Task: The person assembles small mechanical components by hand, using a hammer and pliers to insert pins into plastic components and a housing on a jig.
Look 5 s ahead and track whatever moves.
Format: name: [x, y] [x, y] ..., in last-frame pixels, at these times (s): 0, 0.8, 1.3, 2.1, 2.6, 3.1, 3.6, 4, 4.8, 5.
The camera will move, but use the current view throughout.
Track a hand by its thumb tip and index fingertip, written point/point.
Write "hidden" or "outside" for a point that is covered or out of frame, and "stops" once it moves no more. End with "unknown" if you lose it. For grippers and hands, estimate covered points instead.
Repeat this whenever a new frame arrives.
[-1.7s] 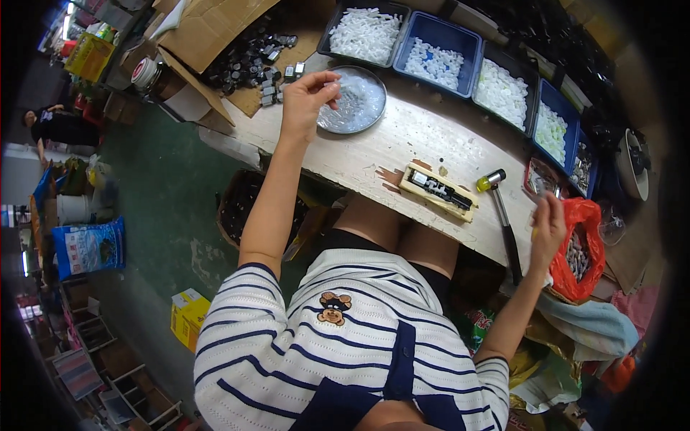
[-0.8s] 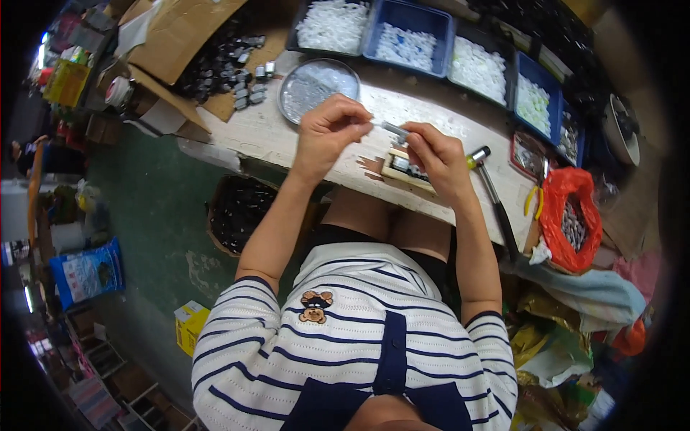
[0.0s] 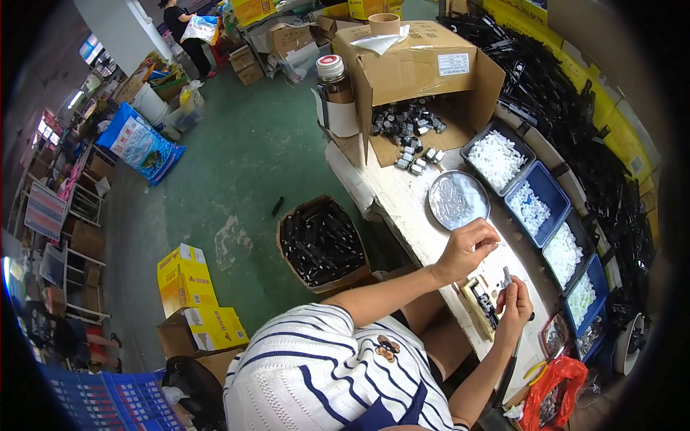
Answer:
long gray plastic slider: [507, 277] [507, 290] [504, 285] [504, 286] [503, 303] [505, 322] [503, 319] stops
tiny metal spring: [499, 246] [498, 269] [486, 263] [488, 275] hidden hidden hidden hidden hidden hidden
left hand: [496, 251]/[496, 247] [492, 268]/[493, 265] [479, 265]/[483, 262] [481, 276]/[486, 272] [483, 293]/[491, 294] [480, 308]/[489, 299] [478, 309]/[489, 299] [480, 308]/[486, 304] [485, 313]/[480, 312] [487, 312]/[483, 310]
right hand: [512, 284]/[505, 279] [511, 298]/[505, 291] [501, 294]/[497, 289] [500, 292]/[492, 288] [499, 309]/[494, 304] [504, 329]/[500, 330] unknown

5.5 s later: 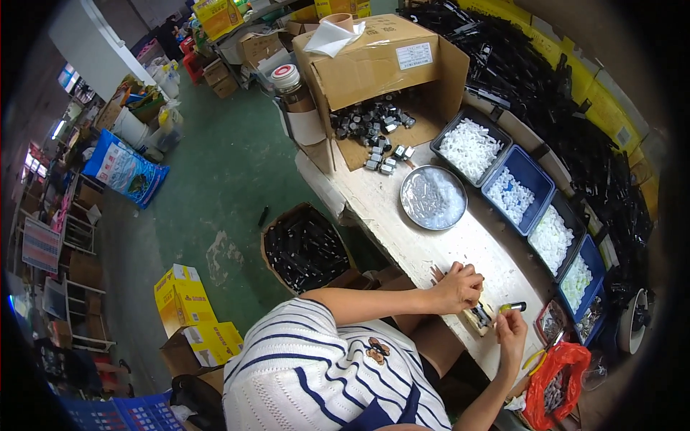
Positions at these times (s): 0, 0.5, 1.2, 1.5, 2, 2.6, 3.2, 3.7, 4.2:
yellow-tipped hammer: [513, 308] [513, 308] [513, 308] [513, 308] [513, 308] [513, 308] [513, 308] [513, 308] [508, 329]
black plastic housing cover: hidden hidden hidden [596, 237] [503, 283] [469, 290] [466, 287] [472, 299] [476, 310]
left hand: [472, 306]/[469, 304] [461, 300]/[466, 298] [459, 303]/[464, 300] [457, 303]/[460, 300] [479, 277]/[486, 265] [454, 287]/[474, 271] [451, 284]/[470, 275] [452, 291]/[470, 287] [464, 304]/[473, 308]
right hand: [501, 315]/[502, 321] [578, 269]/[577, 271] [610, 215]/[611, 212] [598, 238]/[599, 232] [511, 294]/[515, 287] [466, 305]/[479, 293] [464, 303]/[477, 290] [487, 315]/[499, 306] [506, 338]/[515, 330]

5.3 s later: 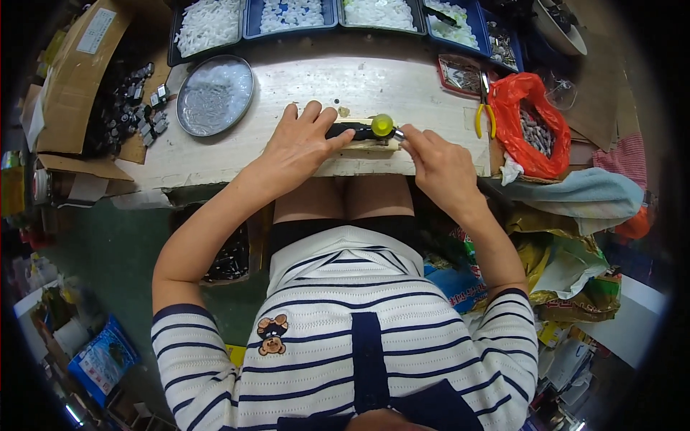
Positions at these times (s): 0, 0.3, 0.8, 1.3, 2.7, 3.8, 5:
yellow-tipped hammer: [399, 134] [397, 130] [391, 130] [365, 108] [438, 127] stops
yellow-handled pliers: [485, 108] [485, 108] [485, 108] [485, 108] [493, 79] [356, 145] [482, 91]
black plastic housing: hidden hidden hidden hidden [349, 110] [312, 141] hidden
black plastic housing cover: [357, 131] [355, 131] [345, 127] [345, 126] [343, 110] [313, 139] hidden
left hand: [319, 142]/[349, 132] [317, 140]/[350, 128] [315, 130]/[334, 108] [320, 138]/[334, 93] [340, 121]/[345, 92] [325, 140]/[322, 127] [172, 135]/[168, 135]
right hand: [412, 146]/[409, 130] [410, 145]/[407, 128] [404, 144]/[398, 127] [387, 126]/[381, 113] [457, 108]/[466, 104] [364, 170]/[375, 161] [477, 107]/[491, 104]

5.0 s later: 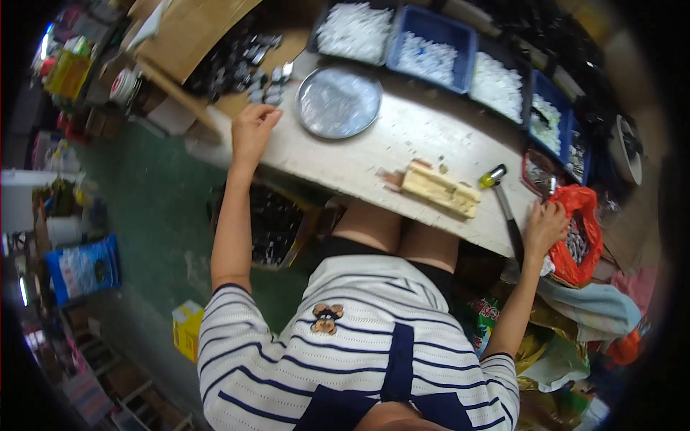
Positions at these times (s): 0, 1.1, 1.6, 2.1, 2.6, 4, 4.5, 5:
yellow-handled pliers: [548, 193] hidden [540, 214] stops
black plastic housing: hidden hidden hidden hidden hidden [462, 198] [445, 188] [432, 179]
bunch of black plastic housings: hidden outside outside [463, 90] [465, 87] [485, 91] stops
small gray and black block: hidden hidden hidden hidden hidden [366, 161] [407, 169] hidden
left hand: [282, 118]/[275, 115] [297, 114]/[294, 101] [299, 108]/[294, 94] [299, 106]/[294, 95] [300, 120]/[293, 116] [386, 178]/[384, 159] [421, 164]/[417, 162] [412, 167]/[410, 165]
right hand: [538, 202]/[549, 204] outside outside [465, 95]/[470, 83] [469, 97]/[472, 78] [412, 201]/[419, 171] [446, 181]/[446, 168] [446, 180]/[443, 172]

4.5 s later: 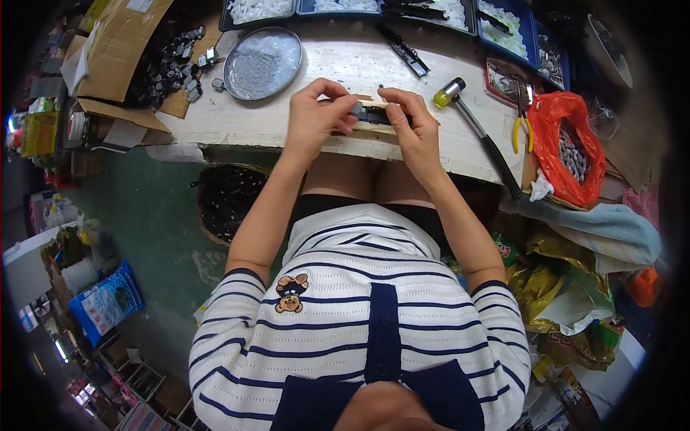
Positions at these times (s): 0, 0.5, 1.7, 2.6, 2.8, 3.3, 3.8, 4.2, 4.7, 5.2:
black plastic housing: [375, 115] [363, 110] [391, 121] stops
small white plastic component: hidden hidden hidden [390, 84] [390, 108] [382, 115] [372, 104] [378, 109] hidden hidden
thin metal pin: hidden hidden hidden [481, 81] [418, 102] [389, 109] [378, 101] hidden hidden hidden
left hand: [354, 98]/[350, 98] [355, 106]/[353, 104] outside [380, 72]/[388, 72] [388, 109]/[395, 101] [381, 121]/[386, 101] [368, 109]/[374, 97] [365, 109]/[366, 94] [367, 108]/[367, 96] [414, 41]/[411, 39]
right hand: [387, 109]/[384, 96] [391, 109]/[386, 101] [511, 84]/[517, 81] [488, 83]/[487, 83] [430, 101]/[429, 101] [397, 107]/[396, 108] [386, 108]/[388, 105] [386, 112]/[389, 108] [384, 110]/[381, 104] [513, 87]/[513, 83]

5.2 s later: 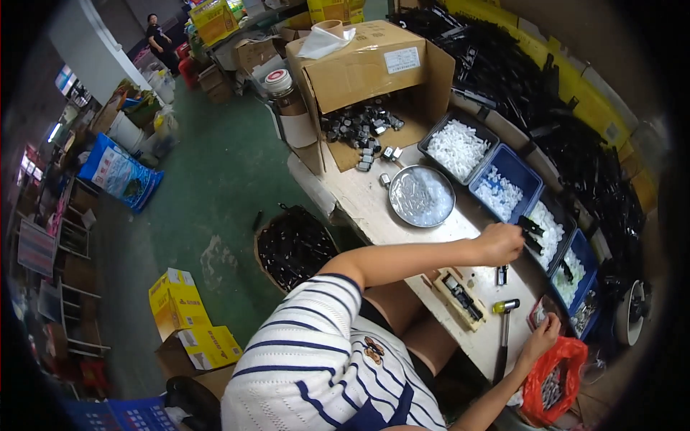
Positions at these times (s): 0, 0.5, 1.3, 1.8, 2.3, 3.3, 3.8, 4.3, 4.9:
small white plastic component: hidden hidden hidden hidden [490, 296] [483, 304] [481, 305] [476, 307] [474, 285]
thin metal pin: hidden hidden hidden [527, 295] [499, 294] hidden hidden hidden [474, 287]
left hand: [510, 253]/[509, 250] [546, 219]/[545, 217] [553, 216]/[547, 218] [499, 272]/[502, 269] [490, 291]/[492, 293] [482, 302]/[488, 303] [478, 303]/[484, 304] [473, 305]/[479, 305] [473, 277]/[475, 278]
right hand: [547, 315]/[550, 311] [549, 308]/[556, 303] [550, 310]/[553, 307] [534, 295]/[533, 295] [504, 293]/[504, 297] [491, 299]/[491, 301] [488, 300]/[488, 304] [481, 303]/[482, 306] [475, 293]/[480, 289]

